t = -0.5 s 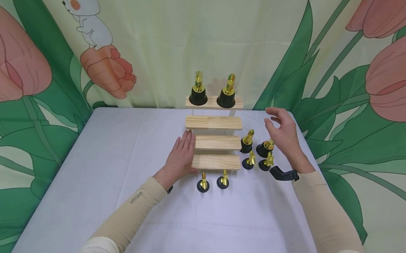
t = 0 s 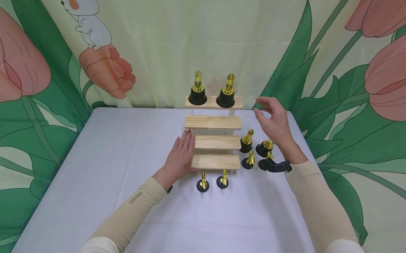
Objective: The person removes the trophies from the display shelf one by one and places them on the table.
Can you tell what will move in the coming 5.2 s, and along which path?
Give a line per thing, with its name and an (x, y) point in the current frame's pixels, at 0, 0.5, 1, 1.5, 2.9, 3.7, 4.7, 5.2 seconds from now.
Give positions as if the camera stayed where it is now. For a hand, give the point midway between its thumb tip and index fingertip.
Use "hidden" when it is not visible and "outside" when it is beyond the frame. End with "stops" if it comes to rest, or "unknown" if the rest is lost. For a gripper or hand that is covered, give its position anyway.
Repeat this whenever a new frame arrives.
large gold trophy with black base: (226, 94) (226, 94) (226, 94) (226, 94) (227, 95) (231, 97) (247, 101) (255, 105)
right hand: (259, 103) (250, 97) (244, 91) (240, 82) (233, 78) (239, 79) (257, 82) (267, 86)

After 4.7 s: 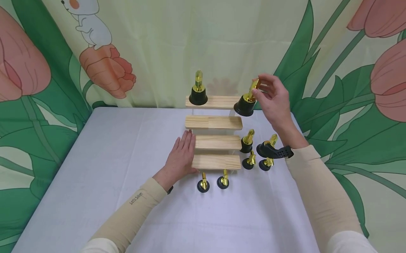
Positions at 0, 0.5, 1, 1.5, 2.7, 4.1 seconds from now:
large gold trophy with black base: (247, 101) (255, 105) (263, 111) (271, 116) (295, 124) (296, 143)
right hand: (258, 82) (268, 86) (276, 93) (286, 99) (314, 108) (311, 127)

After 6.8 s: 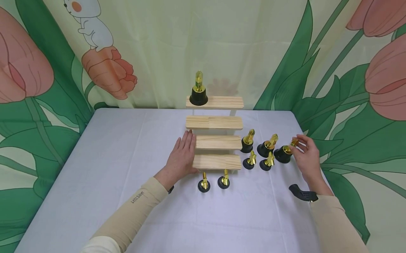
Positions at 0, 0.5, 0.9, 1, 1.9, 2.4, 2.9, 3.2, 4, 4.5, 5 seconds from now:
right hand: (297, 139) (297, 141) (301, 136) (303, 134) (295, 118) (286, 112) (271, 108) (262, 105) (247, 100) (240, 96) (232, 93)

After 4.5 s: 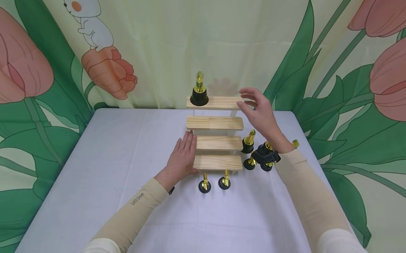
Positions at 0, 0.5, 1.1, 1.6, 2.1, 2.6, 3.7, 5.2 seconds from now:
large gold trophy with black base: (199, 93) (199, 93) (199, 93) (199, 93) (199, 93) (198, 93) (205, 94) (225, 102)
right hand: (241, 96) (233, 93) (217, 85) (207, 78) (202, 73) (199, 74) (206, 74) (229, 82)

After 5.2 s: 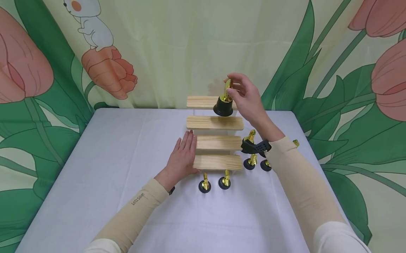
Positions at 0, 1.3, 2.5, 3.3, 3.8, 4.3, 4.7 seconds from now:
large gold trophy with black base: (225, 102) (243, 108) (259, 115) (269, 122) (276, 127) (283, 132) (289, 136)
right hand: (229, 82) (252, 88) (270, 96) (282, 103) (290, 109) (300, 115) (307, 120)

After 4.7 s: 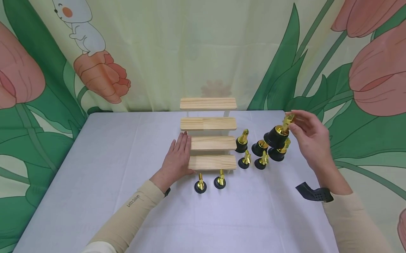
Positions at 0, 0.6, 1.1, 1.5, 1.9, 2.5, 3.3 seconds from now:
large gold trophy with black base: (278, 134) (284, 141) (288, 149) (290, 155) (289, 158) (284, 163) hidden
right hand: (294, 118) (300, 126) (304, 134) (305, 140) (303, 145) (296, 152) unknown

